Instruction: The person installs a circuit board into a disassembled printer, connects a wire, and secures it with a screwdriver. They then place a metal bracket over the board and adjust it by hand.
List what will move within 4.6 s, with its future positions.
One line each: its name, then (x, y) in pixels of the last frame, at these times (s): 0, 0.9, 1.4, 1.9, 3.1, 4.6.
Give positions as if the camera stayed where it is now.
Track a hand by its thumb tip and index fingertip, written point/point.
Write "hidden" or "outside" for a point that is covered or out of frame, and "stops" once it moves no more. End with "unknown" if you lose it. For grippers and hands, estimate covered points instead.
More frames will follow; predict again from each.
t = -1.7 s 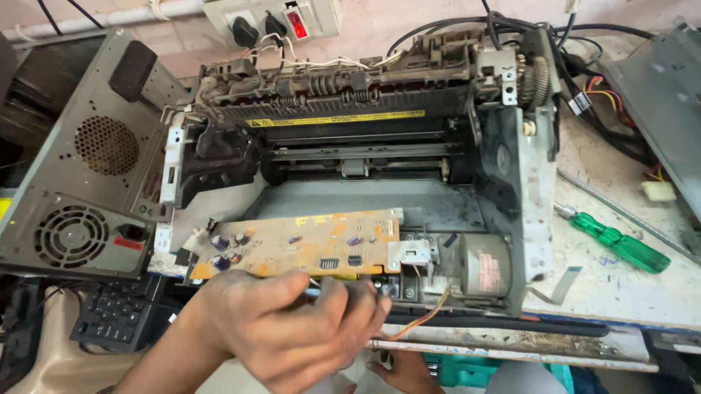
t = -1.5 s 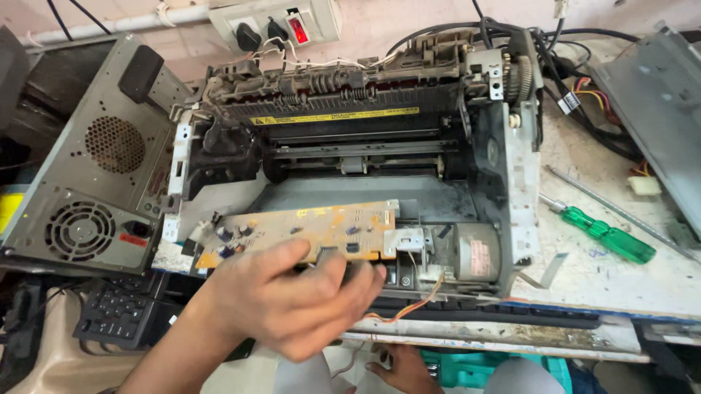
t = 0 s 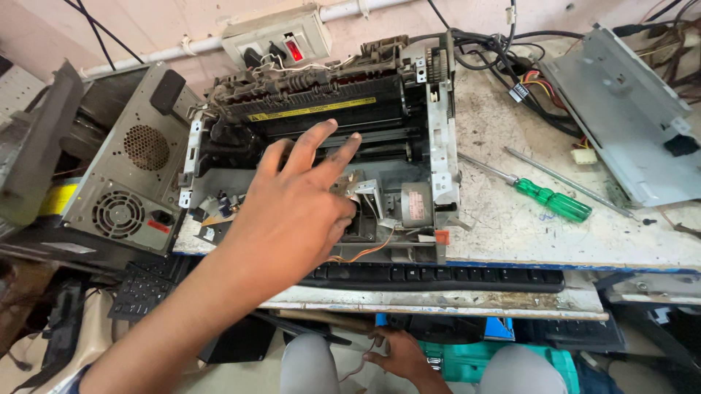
orange circuit board: (232, 210) (265, 196) (301, 203) (220, 252) (238, 224) (274, 211)
left hand: (339, 229)/(338, 224) (354, 213)/(360, 212) (366, 242)/(379, 229) (127, 249)/(122, 197) (179, 199)/(225, 182) (200, 193)/(234, 183)
right hand: (365, 360)/(370, 337) (364, 362)/(370, 337) (402, 368)/(408, 360) (397, 333)/(417, 308) (246, 265)/(237, 218) (338, 175)/(340, 154)

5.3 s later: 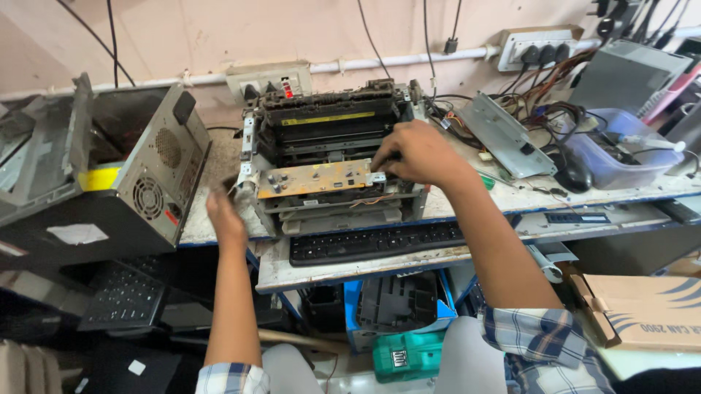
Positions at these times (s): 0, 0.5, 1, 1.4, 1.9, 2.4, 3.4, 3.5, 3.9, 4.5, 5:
orange circuit board: (315, 178) (330, 175) (329, 170) (331, 175) (333, 173) (332, 175) (330, 178) (328, 179) (310, 174) (320, 172) (320, 172)
white flat ribbon cable: hidden hidden hidden (354, 147) (351, 144) (375, 159) (369, 163) (362, 163) (367, 165) (372, 158) (363, 155)
left hand: (211, 183)/(225, 177) (339, 201)/(323, 157) (332, 199)/(321, 154) (331, 200)/(323, 158) (330, 197)/(321, 157) (329, 199)/(325, 159) (326, 202)/(322, 162) (319, 204)/(314, 163) (317, 190)/(312, 157) (292, 126)/(298, 136) (271, 122)/(292, 137)
right hand: (385, 172)/(375, 168) (378, 160)/(369, 147) (346, 134)/(350, 147) (339, 128)/(355, 161) (338, 121)/(355, 156) (392, 160)/(381, 155) (390, 167)/(378, 158) (380, 170)/(369, 160) (372, 185)/(370, 160) (380, 158)/(370, 147) (376, 152)/(359, 149)

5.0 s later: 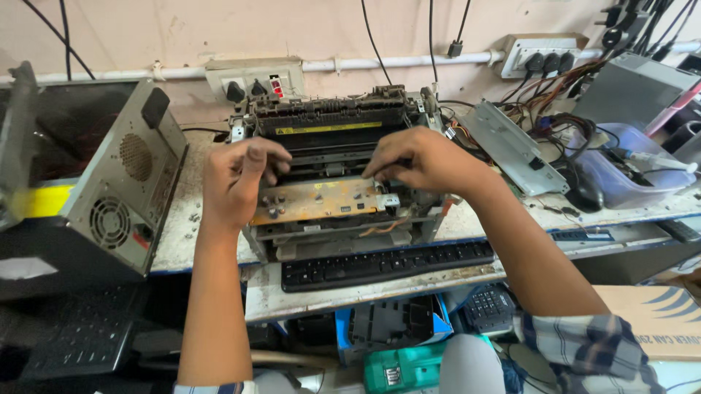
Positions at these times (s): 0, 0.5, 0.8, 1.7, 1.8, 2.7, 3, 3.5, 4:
left hand: (260, 144)/(284, 157) (256, 147)/(281, 156) (262, 148)/(282, 157) (278, 149)/(280, 154) (279, 148)/(281, 155) (285, 151)/(286, 160) stops

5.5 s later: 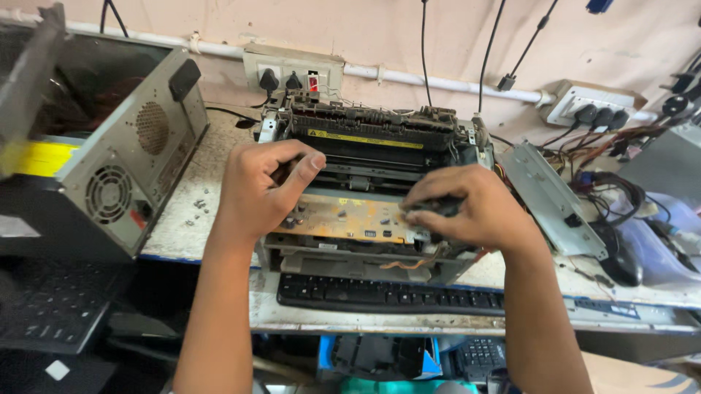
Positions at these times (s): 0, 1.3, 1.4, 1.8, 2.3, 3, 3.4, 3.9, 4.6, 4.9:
orange and yellow wire: (404, 264) (404, 264) (404, 264) (394, 263) (397, 271) (402, 269) (402, 269) (399, 271) (391, 270) (389, 269)
white flat ribbon cable: (407, 213) (419, 227) stops
left hand: (323, 157)/(315, 165) (298, 166)/(296, 179) (303, 172)/(298, 178) (385, 289)/(369, 279) (379, 275)/(372, 272) (383, 283)/(380, 279) (378, 286)/(372, 283) (384, 291)/(380, 287) (373, 277)/(370, 269) (371, 278)/(368, 269)
right hand: (415, 219)/(410, 207) (418, 271)/(427, 264) (417, 273)/(425, 267) (414, 267)/(424, 266) (418, 271)/(425, 265) (425, 259)/(432, 258) (428, 265)/(431, 261) (432, 267)/(422, 258) (410, 268)/(417, 260) (409, 262)/(417, 257)

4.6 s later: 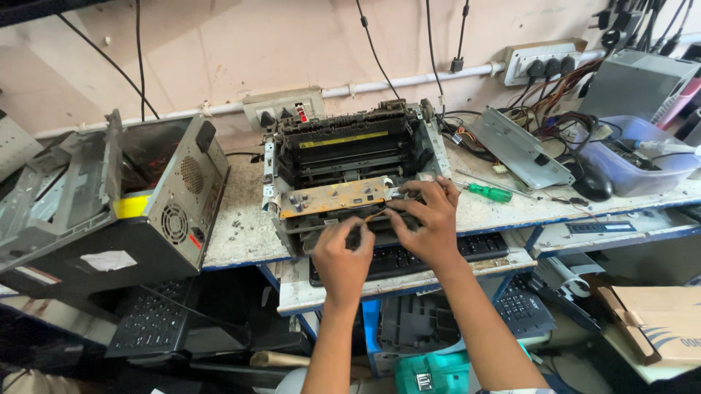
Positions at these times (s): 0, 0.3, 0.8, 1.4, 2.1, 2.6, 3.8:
left hand: (364, 226)/(360, 220) (363, 226)/(358, 221) (362, 222)/(357, 217) (367, 228)/(366, 227) (370, 210)/(365, 205) (367, 230)/(363, 223) (370, 230)/(367, 226)

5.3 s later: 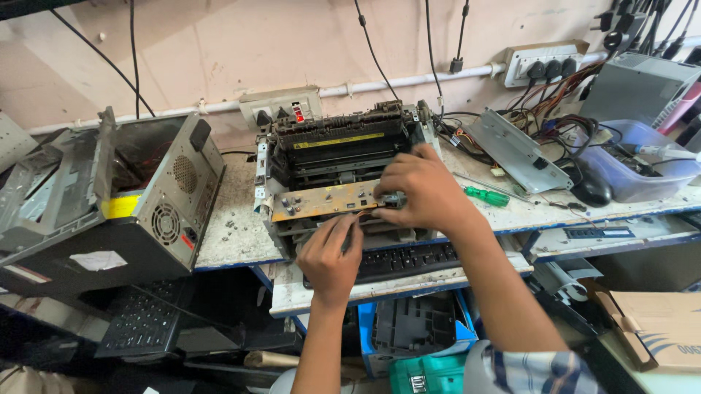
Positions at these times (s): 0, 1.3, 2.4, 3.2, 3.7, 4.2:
orange and yellow wire: (363, 216) (375, 205) stops
left hand: (354, 220)/(352, 216) (368, 203)/(364, 197) (380, 228)/(377, 206) (376, 226)/(372, 206) (384, 231)/(374, 208) (367, 260)/(363, 255)
right hand: (379, 214)/(380, 197) (384, 206)/(378, 195) (385, 189)/(385, 183) (386, 200)/(374, 191) (376, 195)/(373, 183) (379, 194)/(371, 187)

